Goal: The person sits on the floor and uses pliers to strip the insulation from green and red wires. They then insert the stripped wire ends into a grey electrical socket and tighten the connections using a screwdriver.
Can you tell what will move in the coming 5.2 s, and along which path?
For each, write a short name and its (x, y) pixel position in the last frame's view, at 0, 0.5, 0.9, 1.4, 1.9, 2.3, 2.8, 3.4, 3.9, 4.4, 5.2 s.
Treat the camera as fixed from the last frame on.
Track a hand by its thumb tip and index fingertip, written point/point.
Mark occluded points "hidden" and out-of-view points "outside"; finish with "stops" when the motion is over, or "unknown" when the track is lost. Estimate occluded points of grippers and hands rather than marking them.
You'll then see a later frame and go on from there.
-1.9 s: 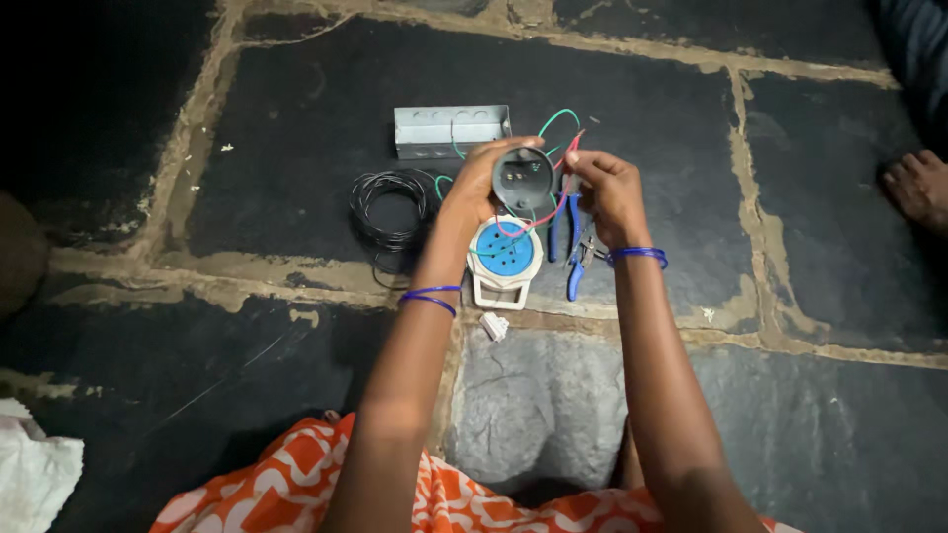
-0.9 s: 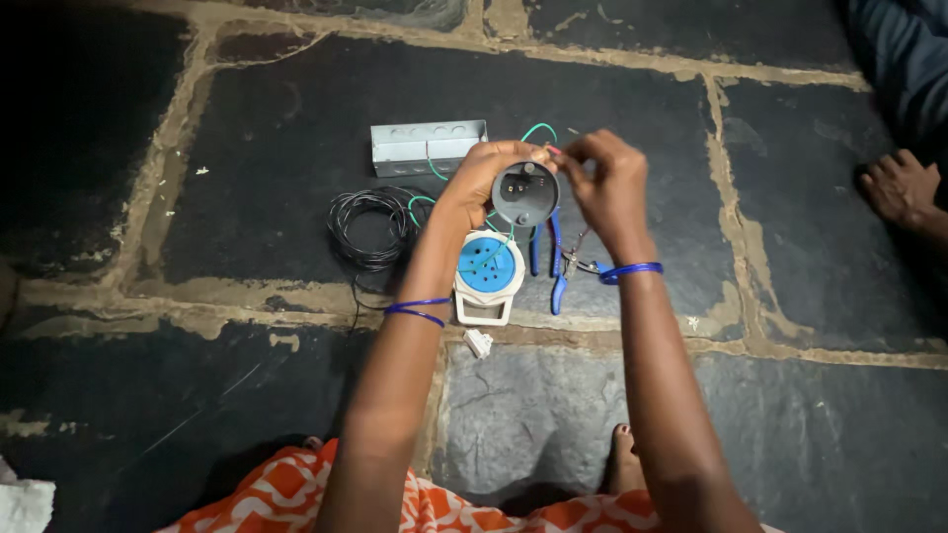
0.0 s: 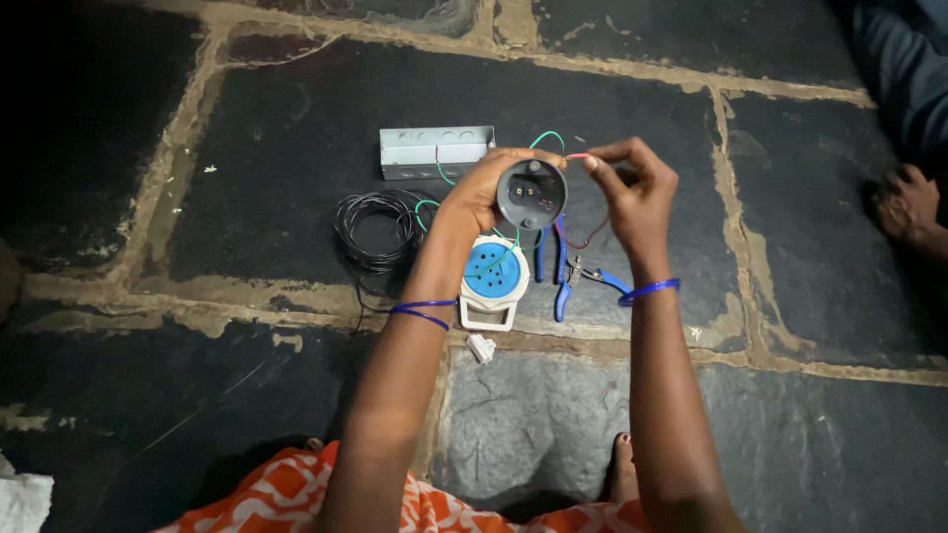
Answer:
grey round bulb socket: (530, 194) (529, 203) (536, 206) (550, 198) (543, 223) (536, 193) (523, 211) (502, 212) (507, 216) (494, 209) (491, 193)
red wire: (582, 157) (573, 187) (582, 202) (593, 192) (579, 191) (569, 151) (567, 163) (560, 151) (570, 163) (550, 216) (522, 266)
small tester screwdriver: hidden (624, 237) (682, 140) (679, 221) (678, 273) (629, 270) stops
blue-handled wire stripper: (582, 278) (582, 278) (582, 278) (582, 278) (582, 278) (582, 278) (599, 280) (564, 204) (566, 199) (667, 167) (572, 179)
left hand: (546, 157)/(554, 160) (546, 161)/(553, 159) (551, 164)/(559, 164) (562, 158)/(572, 154) (555, 182)/(566, 174) (543, 153)/(552, 133) (539, 172)/(552, 146) (529, 163)/(540, 136) (538, 164)/(547, 158) (509, 152)/(518, 150) (509, 128)/(522, 127)
right hand: (585, 159)/(591, 158) (581, 151)/(583, 137) (732, 128)/(759, 111) (702, 94)/(683, 103) (605, 237)/(612, 212) (539, 305)/(592, 249) (574, 288)/(613, 260) (577, 228)/(546, 185) (590, 235)/(557, 180) (694, 201)/(648, 129) (579, 216)/(586, 138)

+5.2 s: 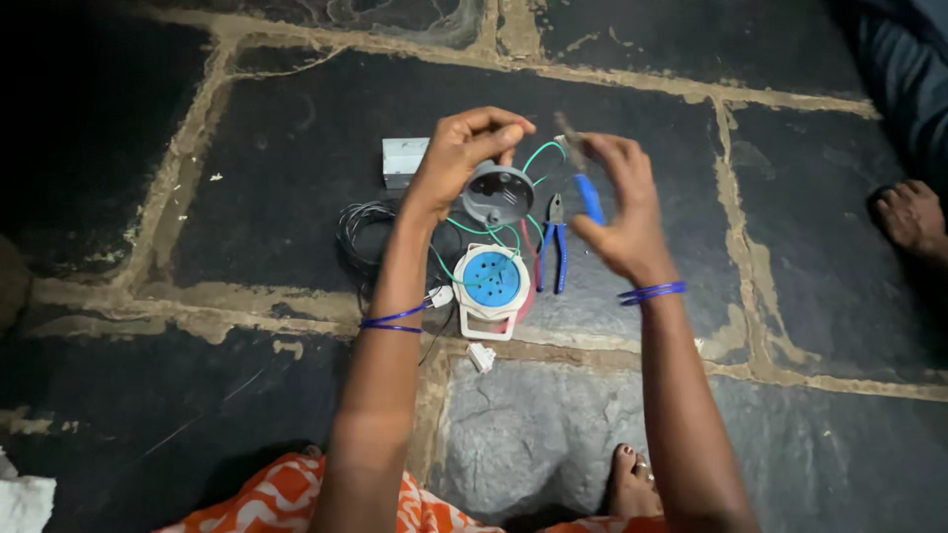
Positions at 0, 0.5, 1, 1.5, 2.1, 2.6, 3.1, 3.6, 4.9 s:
grey round bulb socket: (498, 194) (505, 198) (508, 185) (516, 169) (505, 184) (497, 182) (500, 166) (512, 158) (498, 186)
red wire: (529, 266) (505, 280) (478, 266) (461, 80) (459, 267) (447, 245) (534, 111) (390, 60) (452, 248)
blue-handled wire stripper: (579, 167) (568, 164) (573, 160) (584, 161) (572, 157) (573, 152) (579, 160) (598, 171) (585, 148)
left hand: (516, 130)/(529, 130) (526, 133)/(541, 125) (529, 134)/(536, 122) (528, 118)/(534, 106) (531, 122)/(540, 122) (527, 123)/(530, 118) (524, 116)/(524, 103) (520, 113)/(534, 101) (535, 126)/(542, 121)
right hand: (585, 217)/(592, 140) (566, 216)/(580, 138) (570, 212)/(580, 130) (618, 203)/(570, 157) (569, 212)/(581, 128) (585, 203)/(579, 123) (594, 208)/(580, 141) (642, 179)/(564, 184) (584, 201)/(593, 113)

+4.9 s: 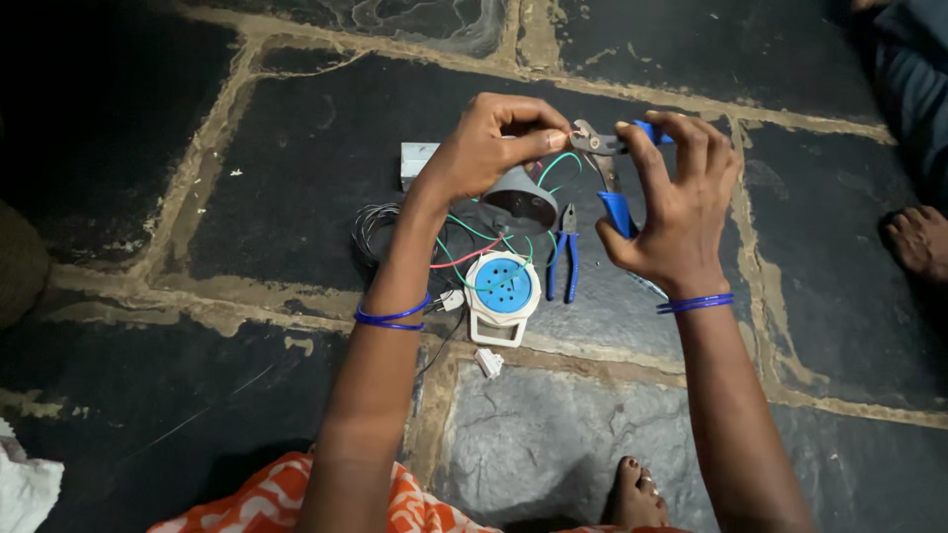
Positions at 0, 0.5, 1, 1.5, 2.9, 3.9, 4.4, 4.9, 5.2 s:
grey round bulb socket: (520, 197) (518, 191) (492, 155) (512, 183) (546, 208) (549, 214) (557, 210) (550, 213) (548, 213)
red wire: (471, 256) (454, 237) (529, 102) (558, 123) (591, 168) (598, 166) (515, 108) (597, 165) (600, 166)
blue-handled wire stripper: (612, 164) (615, 165) (630, 170) (626, 233) (611, 321) stops
left hand: (560, 139)/(567, 134) (557, 136)/(565, 122) (522, 104)/(531, 92) (547, 127)/(553, 119) (581, 171)/(585, 163) (589, 167)/(591, 161) (590, 171)/(597, 164) (590, 166)/(593, 158) (589, 165)/(590, 159)
right hand: (605, 216)/(620, 130) (614, 216)/(620, 137) (638, 219)/(629, 154) (602, 242)/(633, 232) (591, 174)/(606, 173) (602, 175)/(610, 167) (606, 175)/(602, 180) (611, 184)/(618, 167) (617, 178)/(619, 171)

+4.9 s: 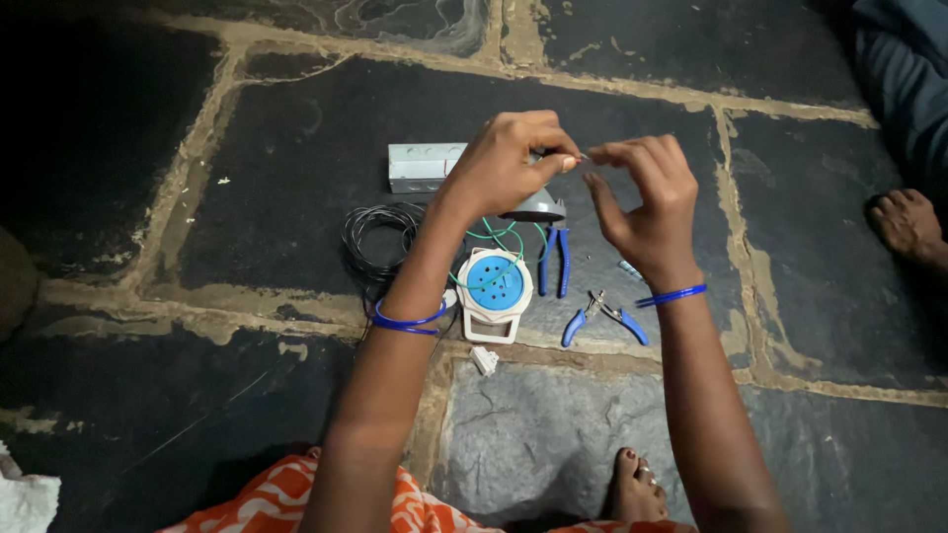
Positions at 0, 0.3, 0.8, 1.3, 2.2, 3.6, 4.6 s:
grey round bulb socket: (535, 207) (533, 207) (535, 204) (540, 204) (558, 200) (558, 198) (526, 176)
red wire: (579, 157) (582, 158) (583, 158) (582, 159) (556, 107) (460, 103) (469, 98)
left hand: (572, 159)/(575, 151) (572, 157)/(572, 152) (574, 157)/(573, 152) (574, 161)/(574, 152) (573, 144)/(573, 161) (569, 141)/(576, 154) (535, 121)/(542, 121)
right hand: (594, 175)/(599, 158) (600, 170)/(600, 163) (606, 158)/(608, 155) (587, 161)/(598, 161) (596, 161)/(604, 161) (590, 164)/(596, 160) (604, 165)/(608, 163)

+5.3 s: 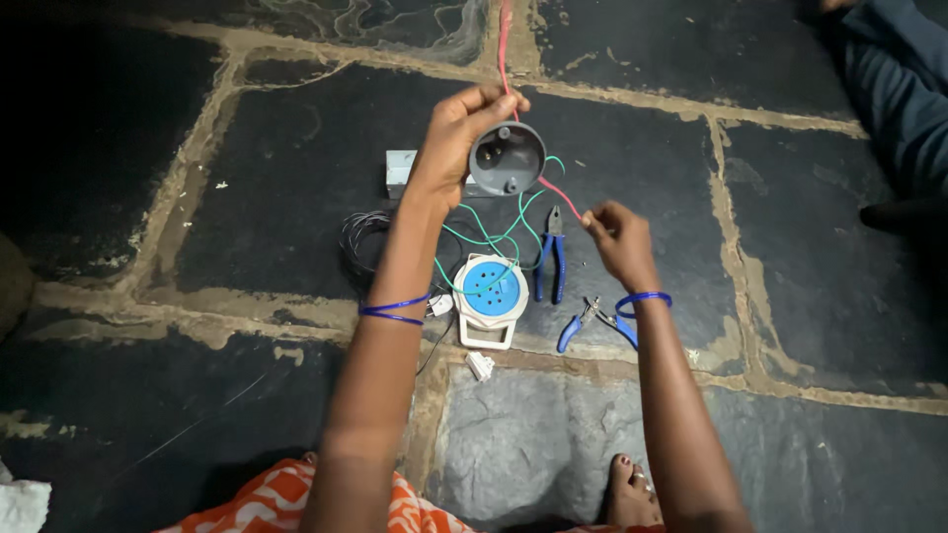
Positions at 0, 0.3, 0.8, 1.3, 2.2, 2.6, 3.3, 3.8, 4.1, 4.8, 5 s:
grey round bulb socket: (507, 157) (515, 144) (535, 188) (534, 200) (538, 199) (531, 198) (529, 191) (476, 229) (466, 222) (481, 230) (481, 230)
red wire: (514, 107) (537, 194) (576, 176) (564, 177) (586, 147) (580, 150) (556, 138) (605, 152) (548, 166) (558, 90) (545, 80)
left hand: (509, 100)/(519, 105) (514, 76)/(528, 77) (558, 132)/(567, 128) (564, 148)/(568, 135) (568, 154)/(572, 141) (564, 154)/(569, 140) (536, 131)/(540, 124) (481, 209)/(473, 210) (480, 227)/(458, 209) (591, 145)/(593, 155) (594, 136)/(595, 141)
right hand: (580, 212)/(588, 214) (573, 230)/(581, 230) (599, 151)/(614, 121) (590, 129)/(593, 126) (609, 154)/(605, 115) (597, 151)/(603, 131) (618, 139)/(629, 141) (654, 171)/(654, 171) (624, 177)/(626, 177) (600, 161)/(607, 166) (607, 155)/(602, 155)

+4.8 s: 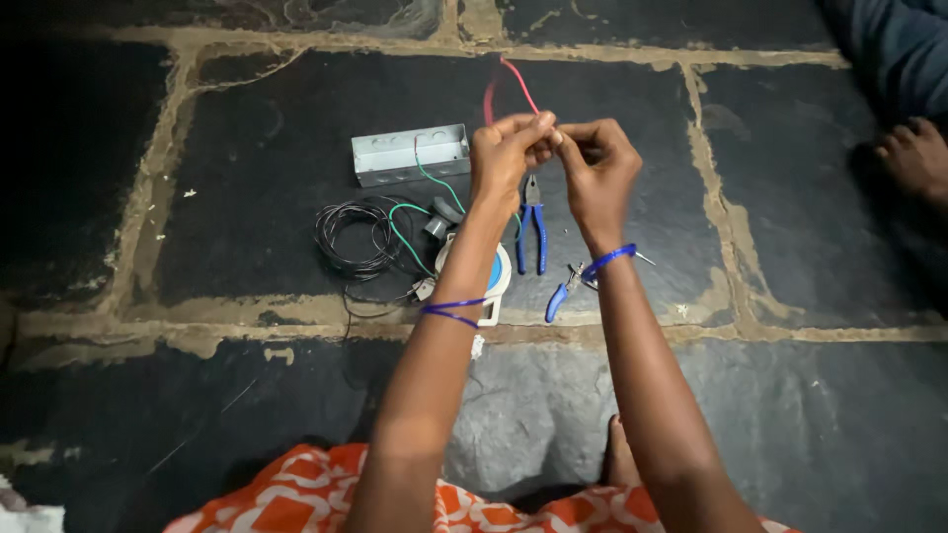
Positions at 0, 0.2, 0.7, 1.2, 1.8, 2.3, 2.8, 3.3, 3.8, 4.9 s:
red wire: (507, 64) (494, 54) (477, 118) (483, 134) (470, 100) (449, 89) (457, 84) (463, 92) (470, 84) (587, 78)
blue-handled wire stripper: (572, 286) (572, 286) (572, 286) (576, 281) (583, 159) (587, 149) (590, 149) (594, 146) stops
left hand: (548, 116)/(551, 127) (551, 107)/(554, 112) (534, 132)/(530, 132) (539, 135)/(537, 130) (538, 98)/(531, 86) (552, 100)/(546, 86) (558, 99)/(553, 86) (552, 94)/(550, 81) (554, 90)/(553, 80) (564, 93)/(572, 74)
right hand: (557, 132)/(564, 136) (565, 125)/(560, 125) (560, 229)/(609, 222) (537, 295)/(596, 259) (555, 186)/(575, 123) (556, 196)/(597, 115) (566, 194)/(605, 121) (568, 190)/(619, 105) (572, 190)/(621, 104) (584, 185)/(629, 105)

